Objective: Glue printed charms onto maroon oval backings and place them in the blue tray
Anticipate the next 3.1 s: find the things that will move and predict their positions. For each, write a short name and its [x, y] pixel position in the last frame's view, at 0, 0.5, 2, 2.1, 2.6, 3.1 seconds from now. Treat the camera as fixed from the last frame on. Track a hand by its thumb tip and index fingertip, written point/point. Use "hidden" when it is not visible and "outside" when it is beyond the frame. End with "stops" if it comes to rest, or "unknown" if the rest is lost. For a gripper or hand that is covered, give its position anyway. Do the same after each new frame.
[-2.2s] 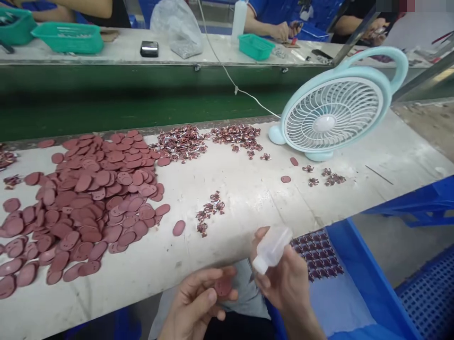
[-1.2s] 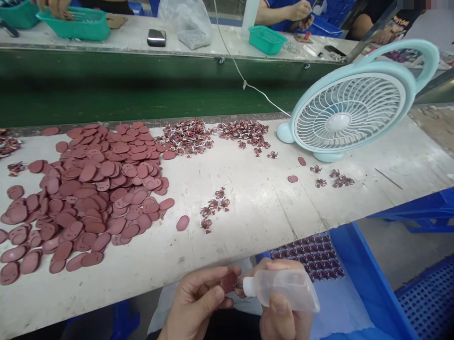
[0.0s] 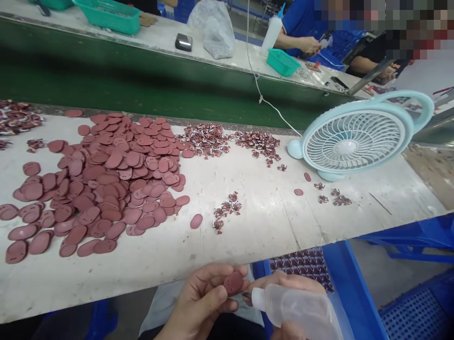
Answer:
maroon oval backing: [233, 282] [228, 281] [217, 273] [222, 277] [225, 276] [228, 276]
small printed charm: [219, 226] [219, 226] [243, 278] [242, 276] [234, 274] [236, 273]
left hand: [232, 285]/[233, 271] [225, 286]/[228, 272] [217, 284]/[213, 269] [222, 287]/[218, 273] [229, 287]/[221, 287] [232, 286]/[227, 290]

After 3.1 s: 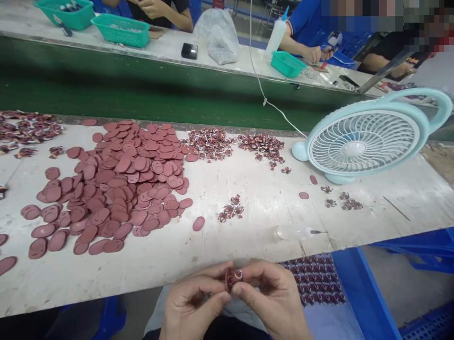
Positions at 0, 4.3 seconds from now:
clear plastic glue bottle: [293, 232] [304, 292]
maroon oval backing: [199, 223] [238, 293]
left hand: [231, 290]/[227, 294] [238, 299]/[236, 282]
right hand: [232, 285]/[235, 282] [313, 269]/[288, 258]

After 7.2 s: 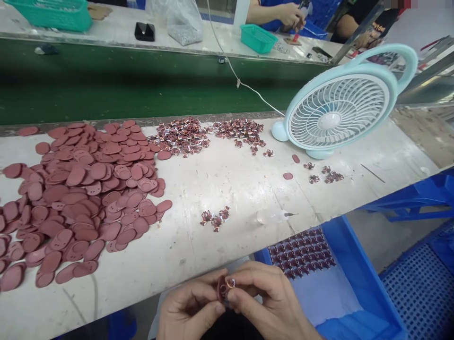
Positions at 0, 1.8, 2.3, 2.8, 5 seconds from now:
clear plastic glue bottle: [272, 216] [272, 216] [272, 216] [271, 218] [281, 287]
maroon oval backing: [222, 288] [297, 288] hidden hidden hidden
maroon oval backing: hidden hidden hidden [215, 290] [229, 286]
small printed charm: [229, 284] [297, 288] hidden hidden hidden
right hand: [226, 293]/[220, 290] [298, 289]/[298, 288] [305, 277]/[303, 276] [279, 207]/[264, 213] [272, 288]/[263, 266]

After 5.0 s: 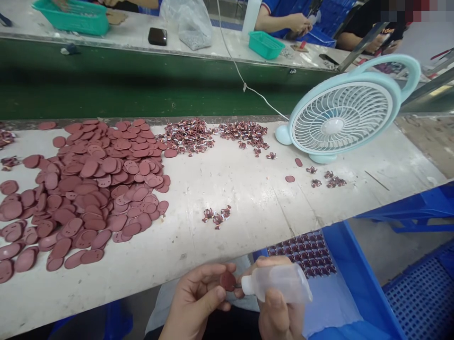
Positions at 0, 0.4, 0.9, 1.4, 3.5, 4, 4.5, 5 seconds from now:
clear plastic glue bottle: [279, 284] [270, 218] [269, 215] [269, 215] [269, 215] [269, 215] [269, 215] [267, 245]
maroon oval backing: [228, 280] [216, 280] [199, 279] [201, 275] [308, 301] [299, 299] hidden hidden
small printed charm: [226, 212] [226, 212] [228, 212] [225, 251] [308, 301] [299, 299] hidden hidden
left hand: [230, 285]/[225, 270] [215, 285]/[213, 269] [194, 277]/[197, 269] [200, 279]/[196, 271] unknown
right hand: [269, 284]/[261, 263] [288, 214]/[264, 219] [228, 211]/[228, 207] [232, 253]/[227, 252] [309, 305]/[305, 301] [302, 305]/[299, 300] [302, 234]/[268, 237] [279, 230]/[258, 239]

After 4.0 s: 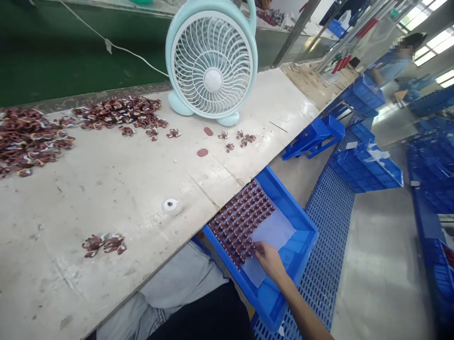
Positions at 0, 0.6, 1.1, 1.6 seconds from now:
clear plastic glue bottle: [170, 205] [170, 205] [167, 244] [211, 237]
right hand: [256, 250]/[253, 247] [202, 212]/[168, 234] [173, 222]/[154, 243] [217, 219]/[197, 235]

